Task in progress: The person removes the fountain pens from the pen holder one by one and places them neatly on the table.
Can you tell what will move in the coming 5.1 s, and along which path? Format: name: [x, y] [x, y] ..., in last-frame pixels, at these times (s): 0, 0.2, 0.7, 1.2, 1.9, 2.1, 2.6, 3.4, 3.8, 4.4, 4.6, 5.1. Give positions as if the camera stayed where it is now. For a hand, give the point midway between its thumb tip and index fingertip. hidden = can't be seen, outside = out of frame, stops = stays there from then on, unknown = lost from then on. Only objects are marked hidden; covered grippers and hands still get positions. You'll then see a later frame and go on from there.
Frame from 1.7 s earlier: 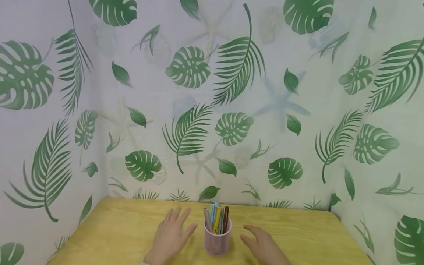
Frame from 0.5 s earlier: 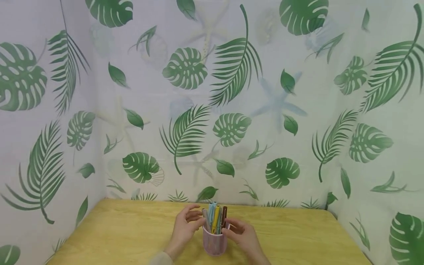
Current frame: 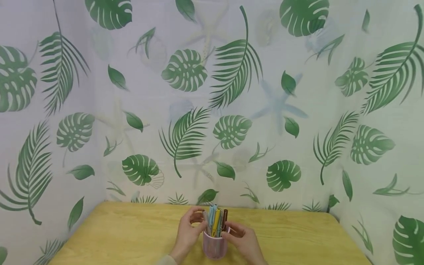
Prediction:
pale pink fountain pen: [209, 229] [208, 229] [209, 230] [209, 229] [207, 220] [207, 218] [204, 215] [197, 216] [194, 226] [191, 230] [190, 232] [188, 239]
left hand: [213, 208] [213, 208] [214, 209] [213, 205] [210, 197] [209, 195] [204, 191] [198, 191] [197, 197] [197, 202] [197, 202] [197, 209]

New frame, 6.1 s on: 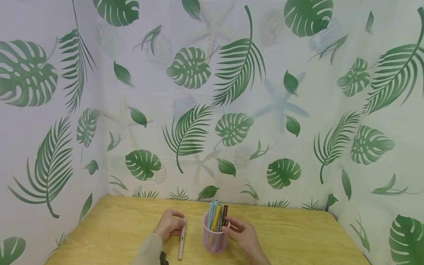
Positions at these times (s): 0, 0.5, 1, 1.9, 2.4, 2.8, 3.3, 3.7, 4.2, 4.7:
left hand: [195, 213] [194, 214] [194, 214] [192, 212] [197, 203] [204, 201] [212, 199] [215, 199] stops

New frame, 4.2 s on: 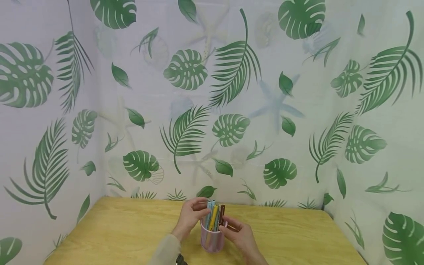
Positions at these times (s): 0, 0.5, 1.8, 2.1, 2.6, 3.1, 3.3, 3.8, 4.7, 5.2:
light blue fountain pen: [207, 222] [206, 221] [202, 212] [202, 210] [198, 207] [195, 206] [193, 207] [186, 213] [178, 219] [175, 221]
left hand: [217, 198] [215, 198] [208, 188] [207, 188] [200, 183] [197, 183] [196, 184] [192, 189] [186, 193] [185, 195]

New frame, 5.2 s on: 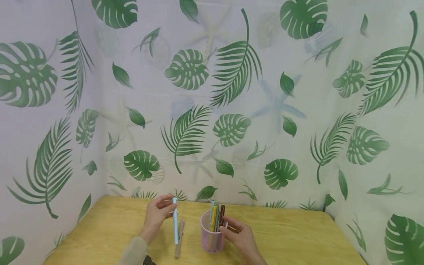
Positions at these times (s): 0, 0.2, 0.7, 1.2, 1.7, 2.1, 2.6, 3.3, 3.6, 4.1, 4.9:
light blue fountain pen: [176, 221] [174, 221] [169, 225] [169, 229] [169, 235] stops
left hand: [185, 195] [184, 196] [180, 200] [181, 204] [182, 210] stops

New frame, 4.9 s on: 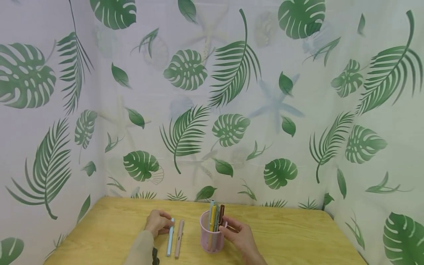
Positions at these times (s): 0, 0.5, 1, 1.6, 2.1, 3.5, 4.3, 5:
left hand: [182, 214] [182, 214] [181, 212] [186, 206] [194, 203] [217, 199] [222, 201] [219, 199]

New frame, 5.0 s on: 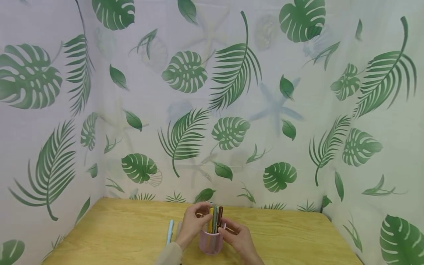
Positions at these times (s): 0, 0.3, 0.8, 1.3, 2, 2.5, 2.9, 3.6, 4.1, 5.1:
yellow fountain pen: [211, 227] [210, 227] [210, 228] [208, 226] [203, 220] [198, 212] [195, 209] [189, 214] [186, 220] [175, 224]
left hand: [219, 203] [219, 206] [220, 207] [216, 203] [210, 198] [201, 189] [197, 187] [194, 191] [192, 195] [183, 199]

